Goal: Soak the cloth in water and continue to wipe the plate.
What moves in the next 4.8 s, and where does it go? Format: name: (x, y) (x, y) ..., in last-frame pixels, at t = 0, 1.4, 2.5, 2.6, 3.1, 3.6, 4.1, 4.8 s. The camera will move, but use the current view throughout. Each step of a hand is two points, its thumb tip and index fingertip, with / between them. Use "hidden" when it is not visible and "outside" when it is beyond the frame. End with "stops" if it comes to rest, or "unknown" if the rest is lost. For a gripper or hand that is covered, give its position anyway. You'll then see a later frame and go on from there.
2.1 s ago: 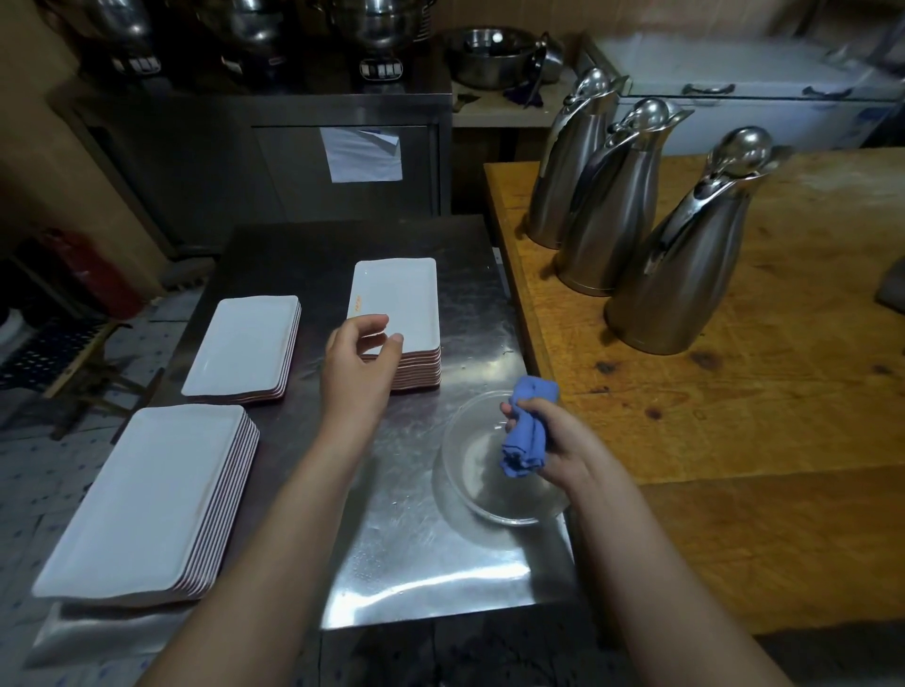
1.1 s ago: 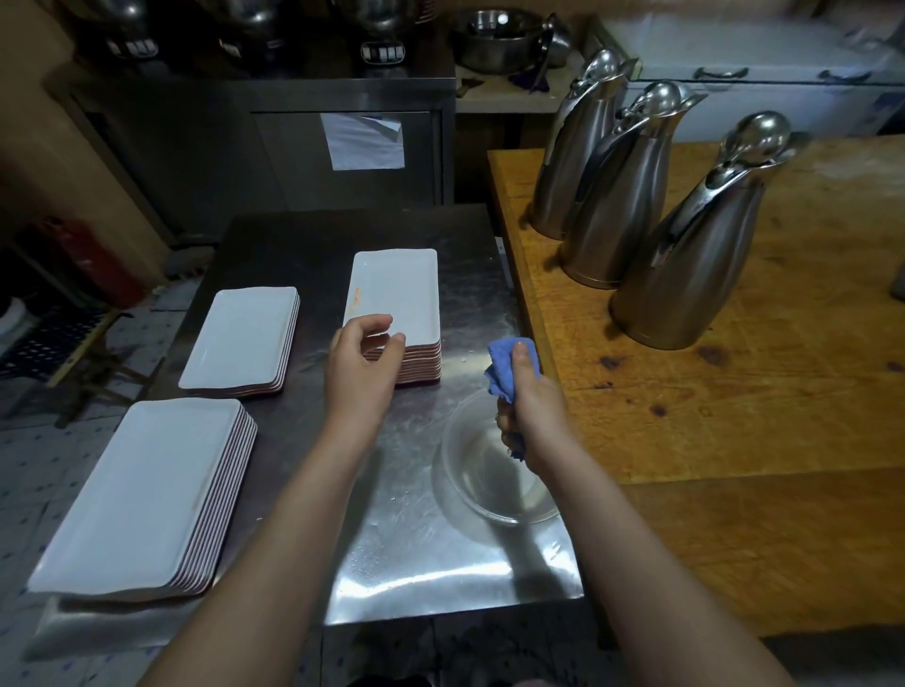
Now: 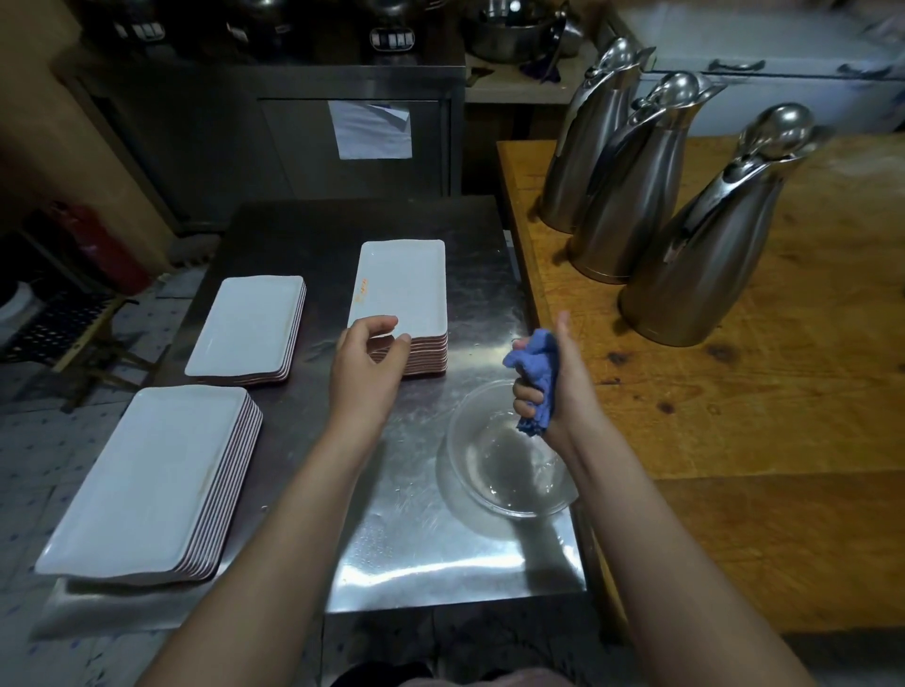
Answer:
blue cloth: (536, 378) (528, 416) (284, 328) (250, 317) (242, 309) (268, 320) (282, 320) (98, 326)
white rectangular plate: (246, 326) (246, 326) (246, 326) (246, 326) (246, 326) (247, 329) (220, 315) (147, 268)
left hand: (403, 333)/(398, 319) (393, 321)/(389, 306) (121, 286)/(107, 264) (89, 282)/(75, 261) (129, 288)/(120, 270) (227, 332)/(216, 321) (185, 303)/(185, 295) (85, 272)/(144, 291)
right hand: (548, 313)/(515, 349) (515, 384)/(507, 403) (281, 285)/(277, 308) (238, 287)/(238, 296) (233, 285)/(241, 288) (268, 303)/(271, 307) (285, 302)/(284, 308) (99, 287)/(119, 239)

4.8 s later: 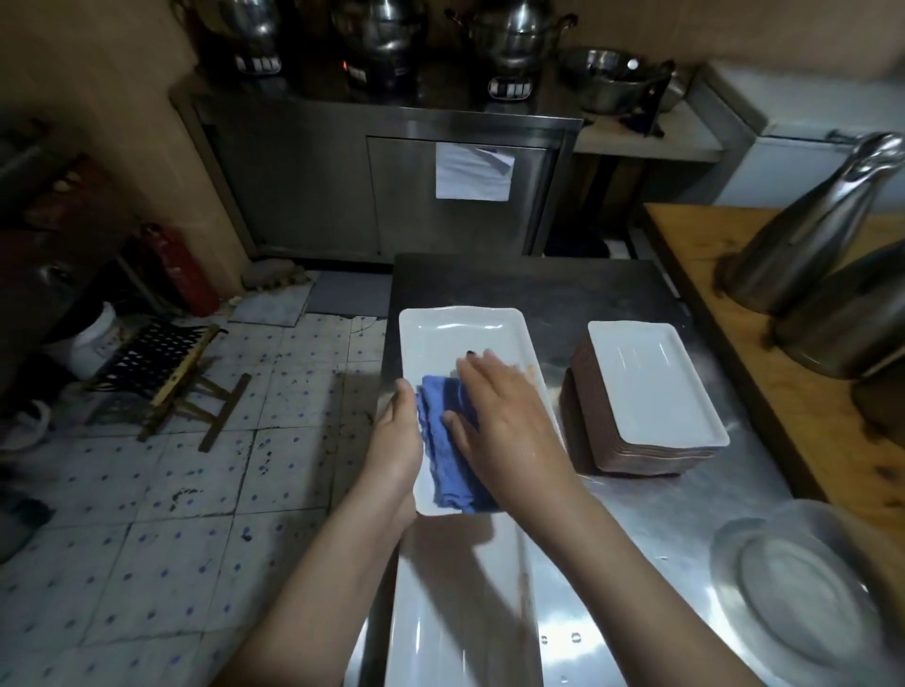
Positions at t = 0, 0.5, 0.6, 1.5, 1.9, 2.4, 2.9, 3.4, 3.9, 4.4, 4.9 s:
blue cloth: (445, 445) (455, 393) (484, 398) (427, 431) (506, 393) (487, 374) (499, 399) (514, 460) (515, 609) (560, 621) (529, 607)
white rectangular plate: (468, 371) (488, 474) (463, 446) (503, 400) (476, 425) (483, 462) (474, 449) (476, 474) (456, 528) (453, 564) (447, 563)
left hand: (404, 372)/(444, 390) (428, 413)/(445, 411) (416, 409)/(433, 407) (415, 400)/(449, 404) (412, 388)/(446, 410) (436, 408)/(468, 421) (412, 416)/(445, 443) (412, 445)/(447, 478) (405, 541)/(438, 547) (395, 601)/(413, 616) (399, 586)/(396, 616)
right hand: (450, 400)/(459, 343) (459, 368)/(460, 317) (488, 376)/(494, 326) (434, 451)/(436, 380) (516, 379)/(521, 327) (496, 386)/(499, 334) (511, 406)/(516, 356) (521, 472)/(525, 413) (529, 546)/(507, 548) (563, 567)/(587, 555) (528, 559)/(549, 538)

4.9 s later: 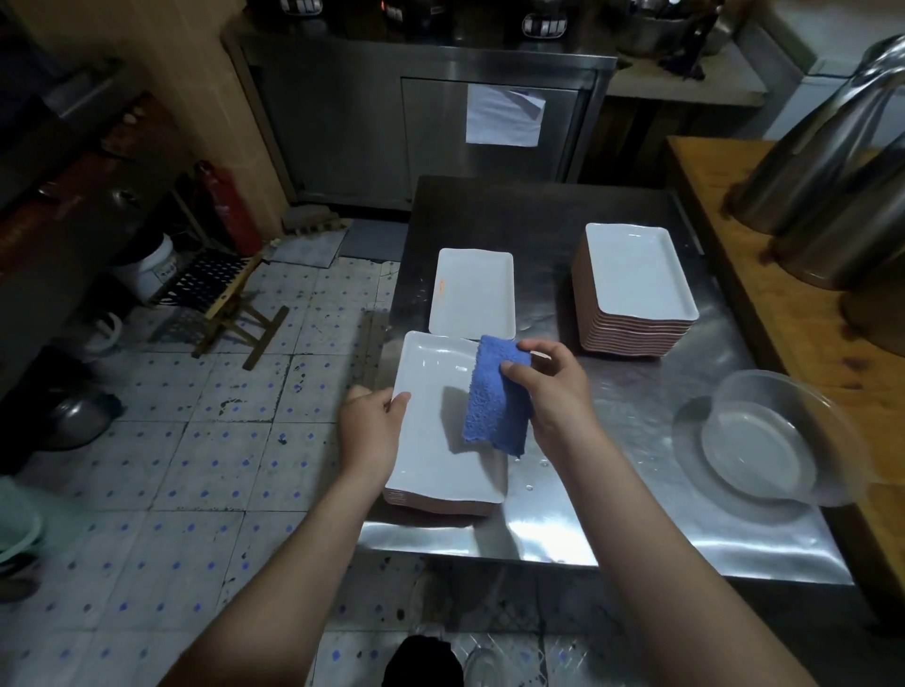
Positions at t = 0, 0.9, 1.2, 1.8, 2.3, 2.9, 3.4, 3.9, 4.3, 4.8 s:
blue cloth: (496, 397) (484, 317) (490, 305) (501, 300) (510, 283) (465, 377) (474, 366) (476, 297) (498, 293) (483, 311)
white rectangular plate: (445, 418) (457, 468) stops
white rectangular plate: (472, 295) (472, 295) (467, 295) (462, 287) (461, 256) (527, 304) (529, 311) (469, 332) (469, 324) (454, 309)
left hand: (399, 391)/(396, 416) (439, 295)/(429, 297) (447, 302)/(434, 300) (423, 275)/(420, 282) (420, 237)/(427, 246) (455, 288)/(481, 294) (450, 298)/(470, 302) (437, 291)/(462, 300) (418, 293)/(448, 303) (398, 269)/(427, 283)
right hand: (499, 363)/(516, 345) (495, 287)/(496, 285) (502, 274)/(501, 273) (516, 272)/(516, 271) (520, 247)/(522, 250) (466, 339)/(460, 292) (478, 346)/(474, 292) (483, 307)/(481, 258) (505, 286)/(522, 244) (488, 305)/(493, 264)

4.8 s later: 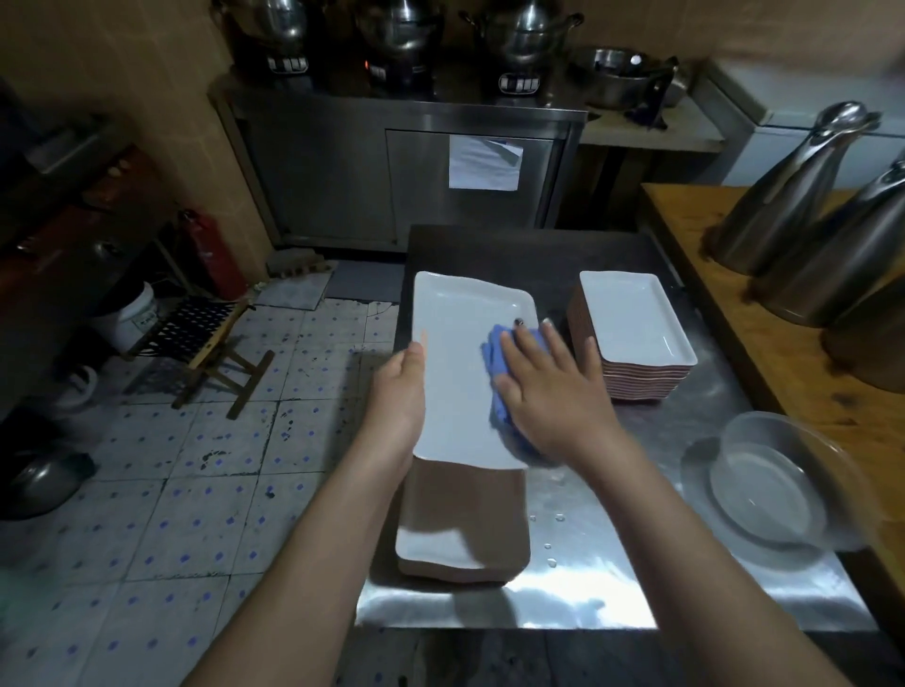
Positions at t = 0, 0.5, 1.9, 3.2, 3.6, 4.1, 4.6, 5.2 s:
blue cloth: (498, 371) (456, 338) (538, 416) (510, 452) (504, 432) (496, 362) (495, 364) (532, 361)
white rectangular plate: (472, 373) (482, 411) (526, 433) (466, 482) (465, 477) (470, 463) stops
white rectangular plate: (539, 343) (539, 343) (539, 343) (539, 343) (539, 343) (539, 343) (447, 243) (470, 194)
left hand: (415, 336)/(444, 348) (433, 344)/(461, 347) (450, 394)/(482, 406) (419, 463)/(415, 460) (414, 444)/(409, 455) (435, 353)/(430, 365) (435, 350)/(426, 361) (424, 328)/(425, 335)
right hand: (504, 366)/(504, 323) (464, 333)/(458, 285) (545, 400)/(548, 370) (515, 430)/(537, 425) (511, 415)/(501, 403) (506, 335)/(503, 330) (502, 342)/(500, 344) (541, 339)/(539, 347)

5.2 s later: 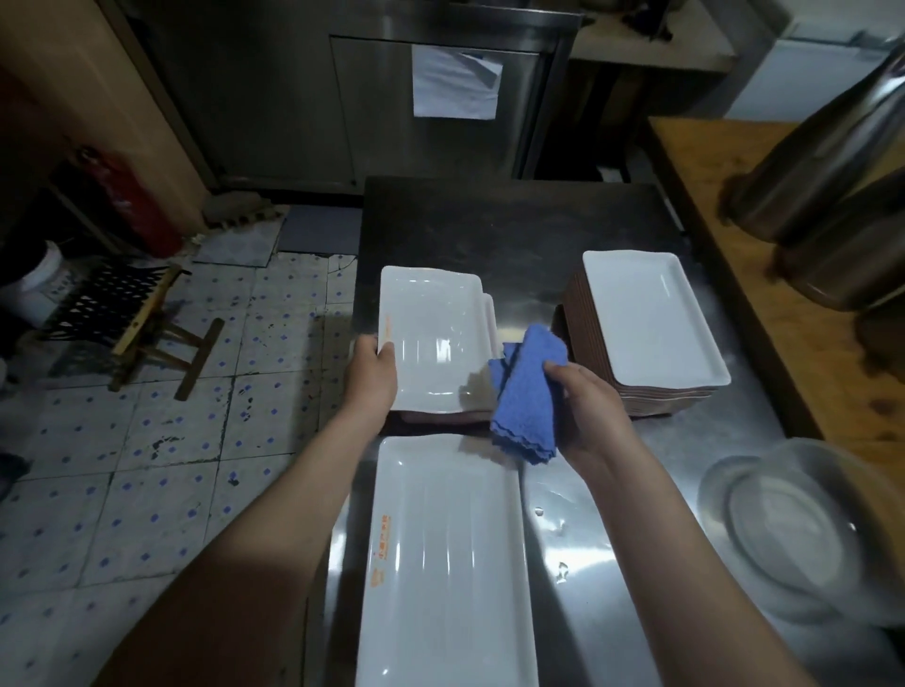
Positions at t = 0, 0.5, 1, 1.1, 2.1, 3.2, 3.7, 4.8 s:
blue cloth: (527, 394) (734, 444) outside outside outside (800, 528) (471, 603) (419, 617)
left hand: (384, 341)/(386, 349) (509, 334)/(509, 344) (750, 390)/(741, 389) (769, 390)/(758, 398) outside/(895, 431) (633, 451)/(626, 463) (351, 525)/(356, 525) (341, 581)/(369, 544)
right hand: (539, 365)/(537, 374) (742, 402)/(758, 428) outside outside outside (835, 497)/(800, 469) (465, 559)/(480, 538) (414, 615)/(426, 509)

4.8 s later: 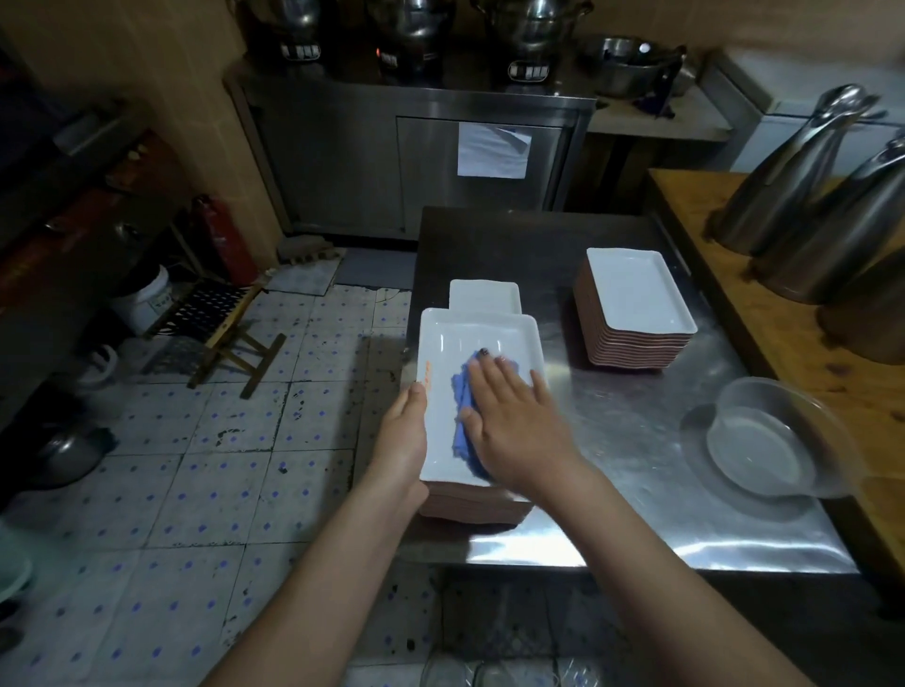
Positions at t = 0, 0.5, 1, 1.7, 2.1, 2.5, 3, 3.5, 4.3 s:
blue cloth: (465, 411) (487, 387) (470, 339) (450, 370) (477, 379) (503, 349) (498, 364) (498, 390) (503, 400)
white rectangular plate: (464, 380) (470, 396) (506, 409) (496, 326) (486, 328) (486, 355) (480, 348) (481, 367) (469, 382)
left hand: (421, 380)/(434, 379) (428, 371)/(441, 371) (456, 371)/(469, 366) (431, 347)/(445, 335) (431, 336)/(441, 333) (443, 342)/(460, 333) (433, 338)/(453, 337) (440, 357)/(453, 352) (414, 372)/(430, 361)
right hand: (464, 401)/(472, 351) (486, 371)/(497, 324) (477, 317)/(474, 275) (452, 363)/(467, 312) (486, 386)/(483, 336) (508, 338)/(522, 294) (505, 362)/(505, 321) (507, 364)/(503, 332) (515, 374)/(511, 341)

